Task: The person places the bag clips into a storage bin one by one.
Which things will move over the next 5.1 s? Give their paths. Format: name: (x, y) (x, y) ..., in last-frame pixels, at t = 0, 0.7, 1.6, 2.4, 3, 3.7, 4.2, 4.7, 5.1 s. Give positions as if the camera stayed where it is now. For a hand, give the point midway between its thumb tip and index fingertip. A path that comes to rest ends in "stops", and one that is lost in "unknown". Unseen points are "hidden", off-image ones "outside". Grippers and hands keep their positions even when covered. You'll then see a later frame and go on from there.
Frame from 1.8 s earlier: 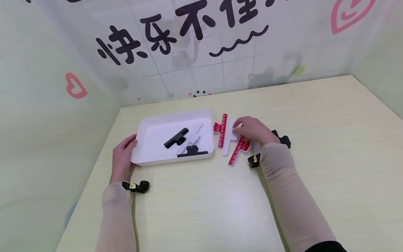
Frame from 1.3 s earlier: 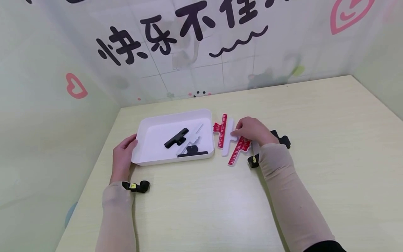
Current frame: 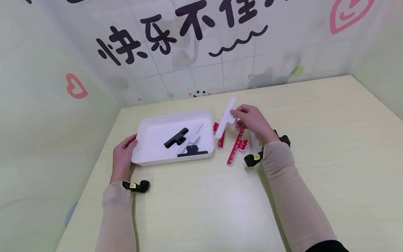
white bag clip: (227, 118) (209, 120) (190, 133) (190, 143) (187, 147) (183, 149) (173, 148) stops
right hand: (226, 114) (208, 118) (188, 133) (186, 145) (188, 146) (188, 146) (189, 146) (188, 142) (199, 128)

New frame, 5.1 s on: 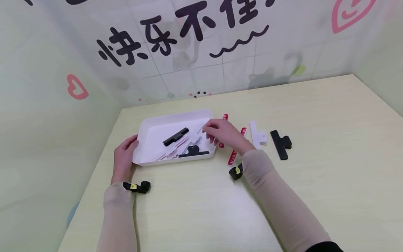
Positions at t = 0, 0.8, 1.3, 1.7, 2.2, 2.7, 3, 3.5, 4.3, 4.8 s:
red and white bag clip: (223, 131) (223, 132) (223, 131) (224, 133) (223, 136) (223, 135) (223, 135) (222, 130) (224, 128) (214, 125)
right hand: (197, 131) (210, 122) (208, 124) (210, 124) (213, 124) (216, 124) (216, 124) (217, 121) (220, 117) (211, 117)

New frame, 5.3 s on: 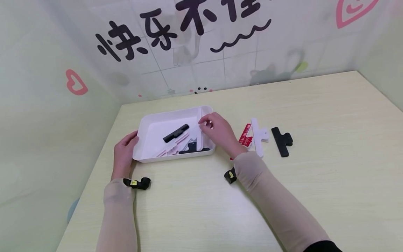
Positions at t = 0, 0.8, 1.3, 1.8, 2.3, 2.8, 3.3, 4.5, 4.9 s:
red and white bag clip: (200, 129) (203, 136) (203, 137) (203, 137) (202, 137) (203, 135) (202, 131) stops
right hand: (195, 124) (195, 130) (195, 130) (194, 131) (194, 132) (195, 130) (196, 128) (197, 125) (209, 117)

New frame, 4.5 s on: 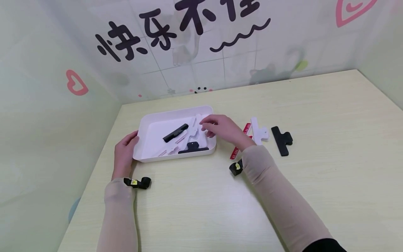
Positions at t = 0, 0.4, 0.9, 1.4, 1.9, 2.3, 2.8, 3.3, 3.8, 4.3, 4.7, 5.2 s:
right hand: (197, 125) (209, 117) (227, 117) (244, 114) (251, 115) (252, 115) (254, 117) (252, 120) (249, 125) stops

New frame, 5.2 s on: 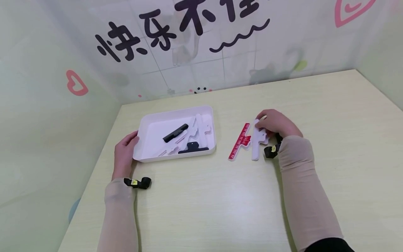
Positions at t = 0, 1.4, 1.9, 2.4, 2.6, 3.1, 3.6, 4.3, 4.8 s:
white bag clip: (257, 139) (248, 137) (251, 135) (248, 125) (241, 120) (220, 118) (201, 124) (165, 139) (155, 138)
right hand: (250, 124) (244, 123) (246, 121) (243, 111) (238, 107) (220, 107) (200, 117) (168, 131) (156, 133)

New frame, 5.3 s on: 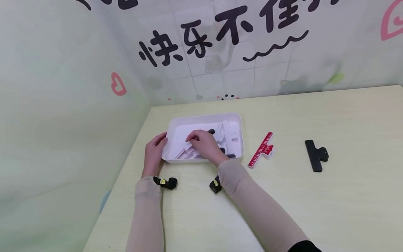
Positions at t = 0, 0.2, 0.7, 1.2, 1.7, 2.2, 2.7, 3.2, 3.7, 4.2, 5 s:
right hand: (184, 141) (183, 142) (180, 144) (180, 141) (186, 135) (203, 125) (236, 130) (263, 148) (269, 151) (266, 149) (261, 142)

